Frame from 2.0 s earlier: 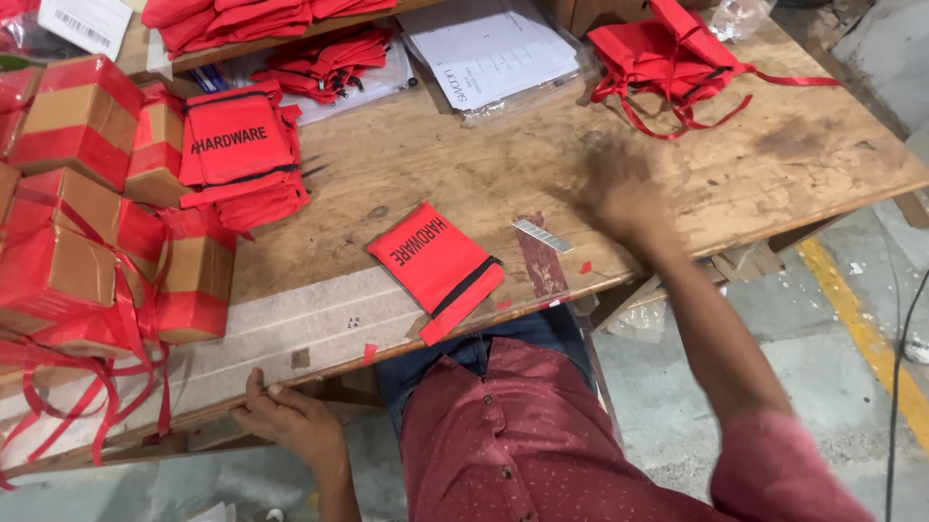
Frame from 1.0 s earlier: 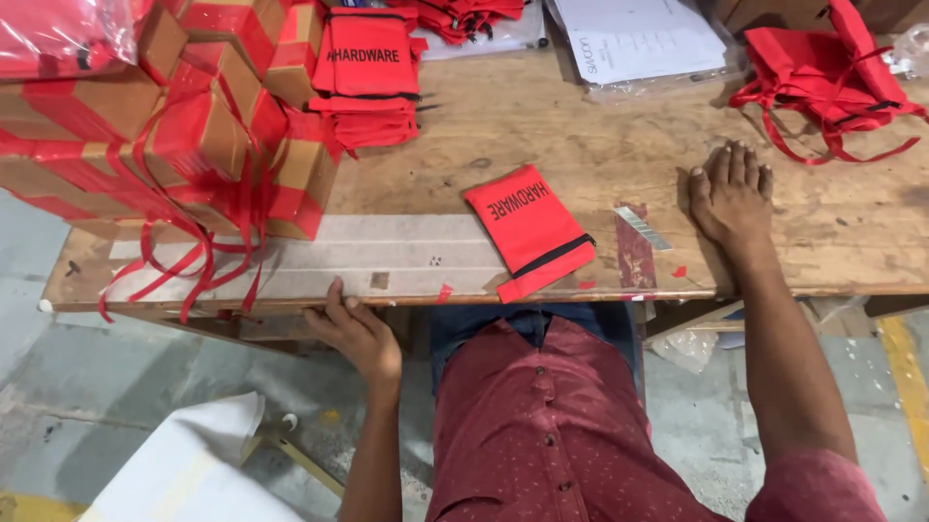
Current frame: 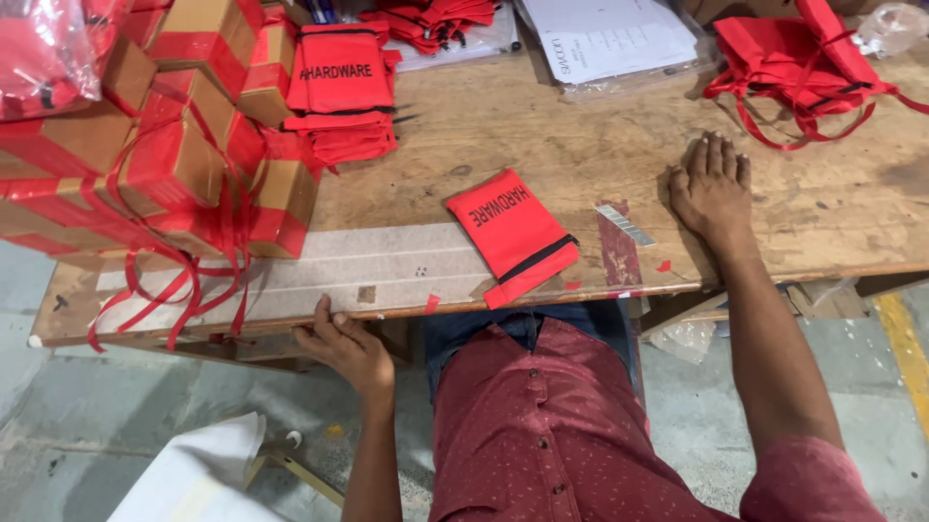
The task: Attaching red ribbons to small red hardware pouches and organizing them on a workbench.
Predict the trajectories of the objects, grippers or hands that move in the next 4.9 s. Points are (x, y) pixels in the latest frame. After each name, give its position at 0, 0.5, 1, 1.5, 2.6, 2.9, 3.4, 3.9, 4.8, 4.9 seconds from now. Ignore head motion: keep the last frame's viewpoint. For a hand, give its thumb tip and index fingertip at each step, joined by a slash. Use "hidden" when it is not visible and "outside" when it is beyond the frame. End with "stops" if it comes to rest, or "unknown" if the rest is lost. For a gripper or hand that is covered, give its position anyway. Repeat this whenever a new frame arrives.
left hand: (339, 316)/(324, 299) (350, 308)/(334, 292) (349, 316)/(333, 300) (352, 310)/(337, 294) (658, 387)/(754, 395) (526, 207)/(516, 154) (458, 195)/(434, 162) (444, 192)/(423, 166) (461, 205)/(442, 177) (460, 206)/(441, 177)
right hand: (678, 170)/(706, 137) (701, 159)/(730, 133) (704, 151)/(741, 128) (709, 146)/(750, 125) (690, 150)/(726, 127) (706, 152)/(745, 129) (714, 129)/(768, 91) (649, 148)/(678, 118) (682, 156)/(713, 128) (680, 158)/(712, 130)

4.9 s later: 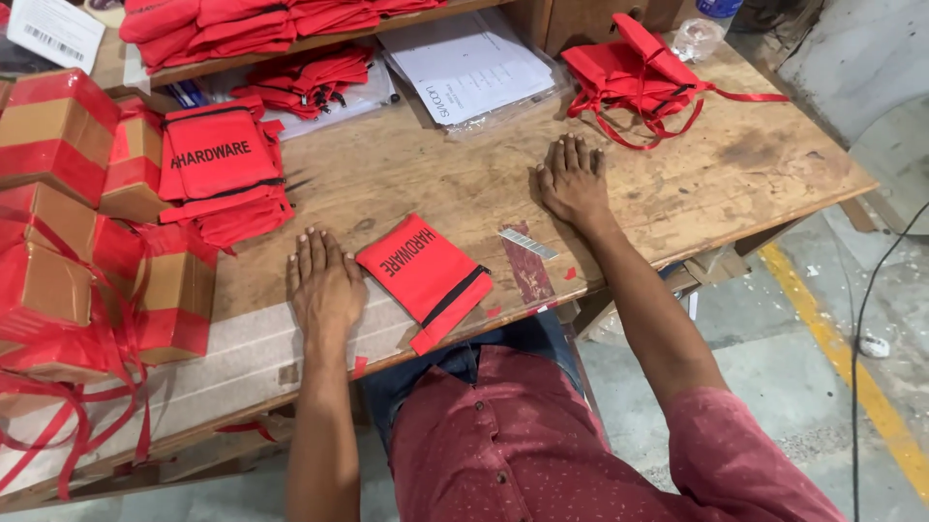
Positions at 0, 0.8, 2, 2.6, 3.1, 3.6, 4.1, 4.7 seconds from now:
right hand: (543, 168)/(563, 139) (539, 168)/(561, 139) (550, 71)/(583, 13) (539, 163)/(563, 134) stops

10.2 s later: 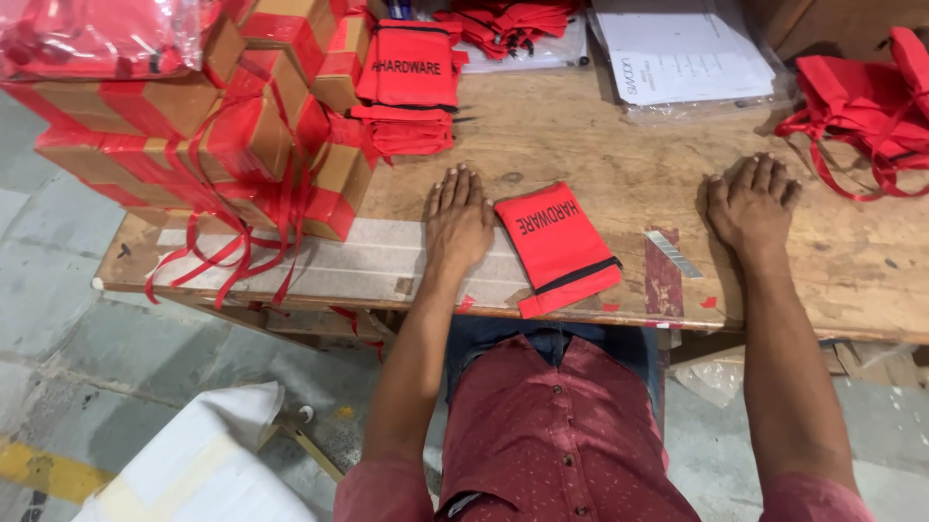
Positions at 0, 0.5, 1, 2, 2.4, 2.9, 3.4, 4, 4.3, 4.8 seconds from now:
left hand: (487, 202)/(472, 172) (482, 203)/(467, 172) (480, 192)/(468, 164) (484, 197)/(472, 168) (512, 37)/outside (604, 13)/(591, 17) (598, 20)/(584, 34) (609, 35)/(595, 49) (615, 38)/(598, 52) (611, 67)/(594, 80)
right hand: (716, 182)/(757, 157) (703, 180)/(739, 157) (689, 177)/(715, 157) (706, 233)/(707, 247) (694, 220)/(705, 218) (691, 227)/(716, 199) (687, 211)/(716, 191) (688, 209)/(716, 188) (687, 208)/(714, 187) (694, 199)/(721, 175)

